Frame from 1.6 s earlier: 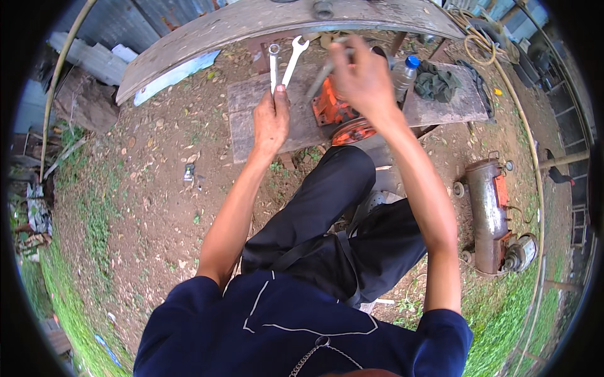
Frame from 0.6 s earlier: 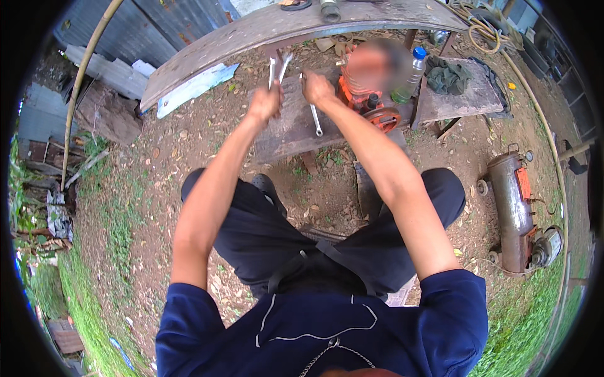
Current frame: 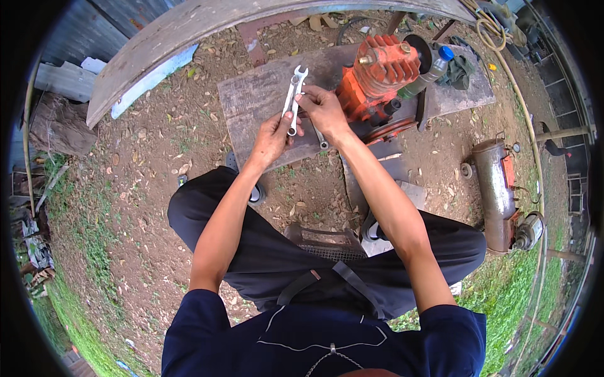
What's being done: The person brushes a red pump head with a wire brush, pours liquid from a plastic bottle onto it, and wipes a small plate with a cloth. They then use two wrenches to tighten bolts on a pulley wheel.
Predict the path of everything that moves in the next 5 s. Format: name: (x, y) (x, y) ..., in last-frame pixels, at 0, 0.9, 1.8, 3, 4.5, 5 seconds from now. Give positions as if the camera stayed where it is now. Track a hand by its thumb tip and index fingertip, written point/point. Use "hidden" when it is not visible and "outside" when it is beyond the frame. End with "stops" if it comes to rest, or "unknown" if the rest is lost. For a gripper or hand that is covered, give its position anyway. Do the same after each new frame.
silver combination wrench: (289, 100) (281, 115) (288, 112) (403, 137) (382, 136) (382, 144)
long silver combination wrench: (296, 102) (317, 108) (311, 114) (324, 118) stops
red pump head with pulley wheel: (377, 83) (377, 83) (377, 83) (384, 99) (380, 98) (375, 99)
left hand: (291, 113)/(298, 123) (286, 108)/(295, 112) (292, 105)/(304, 110) (380, 127)/(370, 113) (390, 116)/(371, 123) (379, 129)/(369, 136)
right hand: (296, 97)/(293, 95) (321, 103)/(315, 94) (317, 102)/(311, 97) (413, 144)/(419, 136) (379, 138)/(392, 138) (373, 147)/(391, 144)

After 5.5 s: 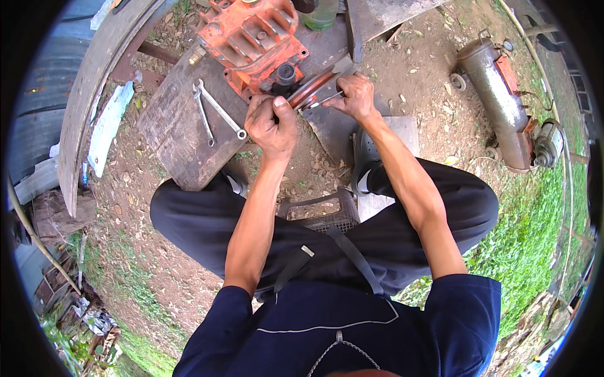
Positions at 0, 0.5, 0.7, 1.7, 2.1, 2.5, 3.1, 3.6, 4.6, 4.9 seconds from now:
silver combination wrench: (328, 98) (322, 86) (319, 84) (311, 96) (309, 90) (306, 88) (318, 101) (313, 103) (315, 95) (313, 94)
red pump head with pulley wheel: (264, 55) (257, 49) (262, 50) (265, 66) (259, 62) (254, 47) (258, 48) (258, 45) stops
left hand: (280, 95)/(281, 106) (271, 88)/(261, 89) (277, 74)/(220, 49) outside outside (270, 85)/(258, 80) (276, 84)/(284, 99) (268, 86)/(276, 101) (275, 83)/(274, 97) (279, 87)/(272, 84)
right hand: (319, 105)/(343, 92) (311, 94)/(333, 76) (310, 93)/(324, 67) (305, 98)/(307, 107) (303, 94)/(311, 101) (302, 97)/(308, 108) (313, 99)/(312, 114) (309, 104)/(300, 122) (303, 100)/(311, 112) (294, 100)/(302, 110)

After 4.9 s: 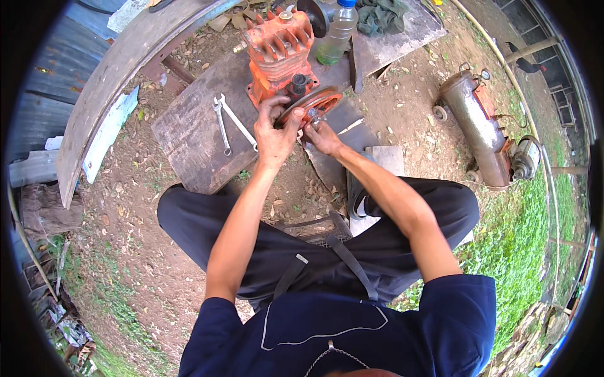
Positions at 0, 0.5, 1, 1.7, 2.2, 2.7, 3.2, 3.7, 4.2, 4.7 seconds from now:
silver combination wrench: (315, 123) (319, 133) (322, 141) (373, 111) (337, 151) (307, 144) (303, 142) (296, 149) (316, 139) (335, 132)
left hand: (297, 109)/(289, 107) (304, 115)/(298, 109) (301, 113)/(304, 116) (300, 117)/(297, 125) (299, 112)/(298, 121) (283, 112)/(282, 133) (279, 111)/(278, 135) (278, 114)/(275, 137) (284, 110)/(277, 135) (291, 106)/(292, 117)
right hand: (299, 126)/(304, 137) (299, 142)/(304, 143) (306, 150)/(303, 148) (358, 132)/(360, 134) (332, 153)/(338, 156) (294, 149)/(302, 159) (285, 149)/(291, 156) (268, 155)/(279, 167) (309, 141)/(314, 145) (310, 132)/(307, 145)

